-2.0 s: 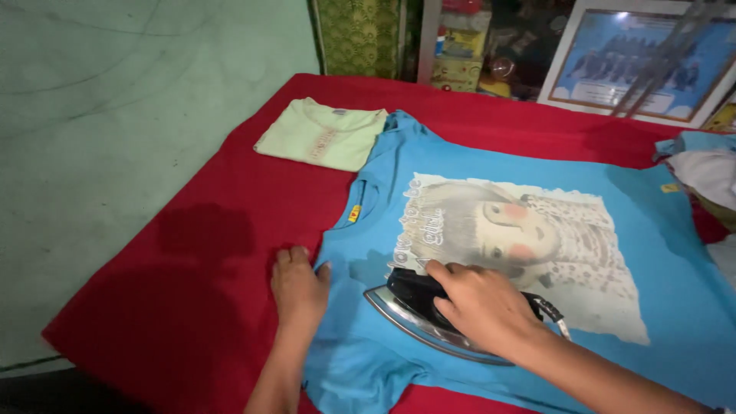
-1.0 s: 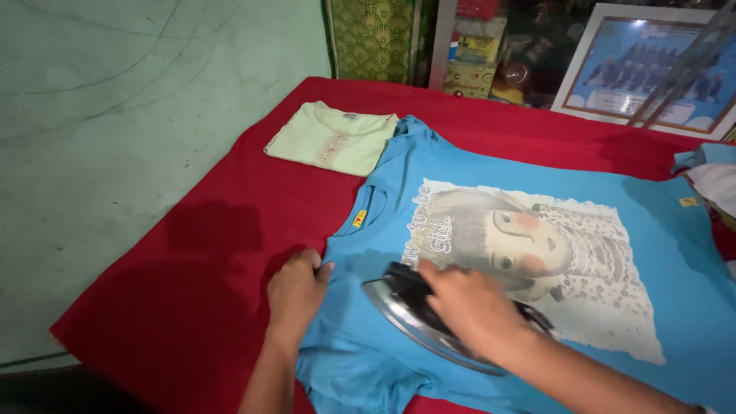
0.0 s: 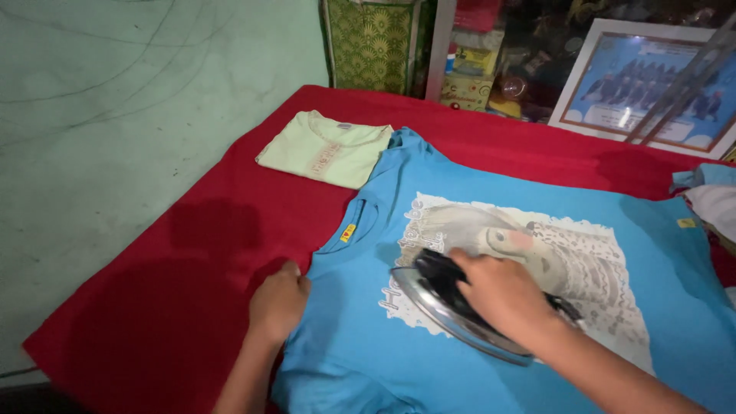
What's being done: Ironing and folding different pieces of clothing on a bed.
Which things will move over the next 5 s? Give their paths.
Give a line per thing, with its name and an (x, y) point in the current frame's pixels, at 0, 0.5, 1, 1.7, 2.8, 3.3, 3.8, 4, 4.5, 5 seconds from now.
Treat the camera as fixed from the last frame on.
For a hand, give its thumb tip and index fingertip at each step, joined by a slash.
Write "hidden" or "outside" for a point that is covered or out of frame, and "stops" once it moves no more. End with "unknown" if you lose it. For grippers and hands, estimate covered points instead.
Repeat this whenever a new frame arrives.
black and silver clothes iron: (466, 306) (463, 286) (439, 231) (448, 210) (443, 193) (559, 212) (640, 245) (659, 249) (703, 323) (665, 240)
blue T-shirt with girl print: (512, 270) (511, 272) (502, 269) (492, 276) stops
left hand: (302, 275)/(295, 276) (352, 226)/(336, 222) (345, 208)/(337, 200) (350, 189)/(370, 173) (364, 189)/(360, 162) (362, 190)/(359, 162) (361, 188)/(358, 163) (371, 194)/(364, 164) (450, 257)/(437, 225) (450, 256)/(436, 223)
right hand: (460, 287)/(449, 251) (457, 268)/(456, 240) (434, 202)/(440, 188) (444, 187)/(446, 165) (442, 171)/(441, 154) (563, 189)/(568, 172) (669, 214)/(676, 205) (681, 225)/(698, 214) outside (699, 202)/(702, 203)

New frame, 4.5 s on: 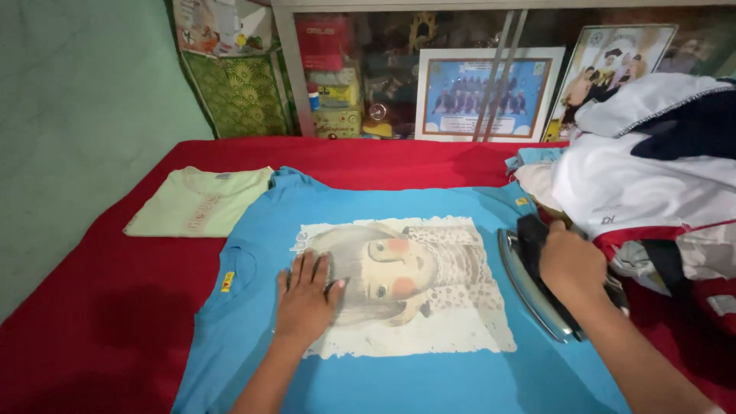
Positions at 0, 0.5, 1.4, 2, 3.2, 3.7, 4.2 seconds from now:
black and silver clothes iron: (544, 279) (512, 219) (546, 312) (530, 290) (528, 289) (549, 374) (506, 392)
left hand: (339, 282)/(323, 255) (337, 281)/(322, 254) (341, 280)/(324, 254) (340, 279)/(324, 254) (337, 279)/(321, 253) (333, 285)/(316, 259) (314, 317)/(300, 285)
right hand: (554, 245)/(557, 239) (522, 184)/(526, 184) (562, 270)/(567, 268) (543, 249)/(546, 250) (541, 251)/(544, 244) (551, 338)/(561, 309) (509, 381)/(492, 344)

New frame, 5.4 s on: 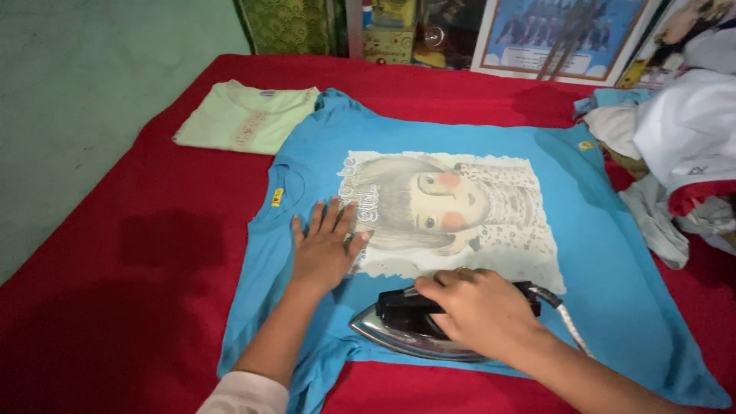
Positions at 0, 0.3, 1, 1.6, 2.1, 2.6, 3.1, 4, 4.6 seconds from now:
black and silver clothes iron: (428, 323) (461, 326) (640, 339) (626, 250) (574, 172) (574, 161) (599, 212) (603, 227) (629, 276)
left hand: (366, 235)/(350, 204) (366, 236)/(351, 204) (367, 236)/(352, 206) (367, 236)/(352, 206) (386, 203)/(371, 168) (392, 196)/(378, 169) (530, 300)/(523, 289) outside/(694, 413) (406, 237)/(389, 205)
right hand: (438, 317)/(420, 283) (467, 318)/(446, 280) (641, 315)/(638, 285) (642, 219)/(656, 210) (596, 137)/(604, 133) (594, 124)/(602, 123) (618, 172)/(623, 166) (605, 195)/(618, 184) (629, 245)/(638, 221)

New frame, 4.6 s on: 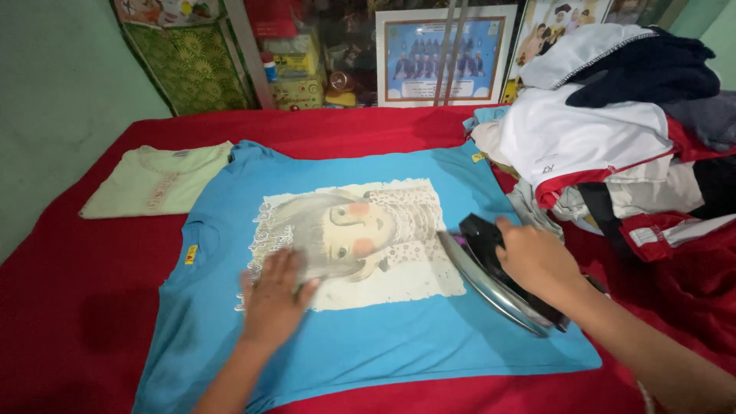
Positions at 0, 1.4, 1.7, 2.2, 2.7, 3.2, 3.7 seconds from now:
black and silver clothes iron: (503, 276) (388, 350) (489, 318) (644, 315) (669, 309) stops
left hand: (315, 279)/(298, 251) (291, 290)/(273, 262) stops
right hand: (501, 248)/(505, 225) (398, 340)/(375, 309) (495, 302)/(480, 269) (659, 290)/(674, 260) (575, 331)/(574, 310) (581, 360)/(596, 356) (542, 309)/(540, 277)

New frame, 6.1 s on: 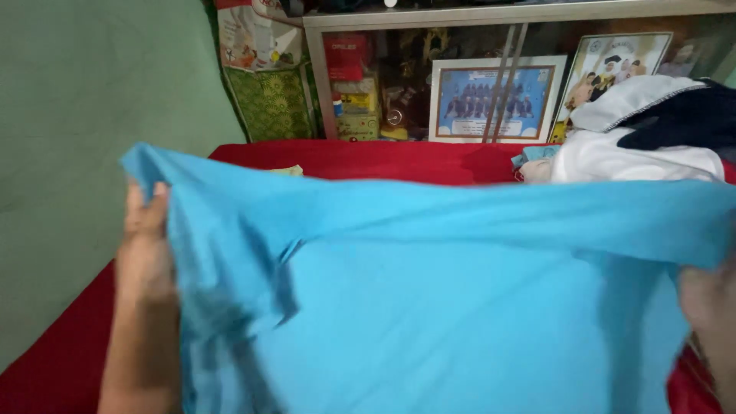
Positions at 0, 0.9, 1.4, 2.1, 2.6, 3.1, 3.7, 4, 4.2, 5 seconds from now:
blue T-shirt with girl print: (431, 287) (415, 248) (413, 242) (405, 241) (412, 266) (416, 266) (411, 284) stops
left hand: (164, 185)/(154, 159) (294, 149)/(292, 145) (332, 181)/(320, 162) (296, 232)/(295, 218) (275, 314)/(268, 305) (263, 303)/(256, 302) (236, 367)/(218, 339) (267, 270)/(244, 257) (270, 268)/(253, 261) (330, 258)/(321, 237)

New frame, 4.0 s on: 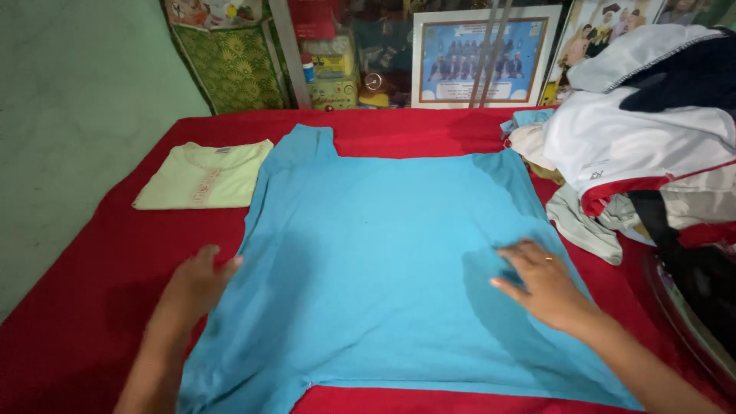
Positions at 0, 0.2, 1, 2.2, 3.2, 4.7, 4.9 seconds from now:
black and silver clothes iron: (698, 305) (698, 305) (698, 305) (705, 319) (510, 332) (528, 343) (513, 332)
left hand: (237, 263)/(210, 250) (242, 259)/(223, 252) (307, 245)/(296, 222) (361, 283)/(346, 248) (351, 279)/(338, 248) (337, 271)/(327, 243) (332, 271)/(320, 244)
right hand: (498, 283)/(508, 251) (487, 281)/(489, 247) (494, 249)/(497, 216) (709, 280)/outside (500, 322)/(502, 288) (524, 329)/(529, 295) (508, 307)/(516, 285)

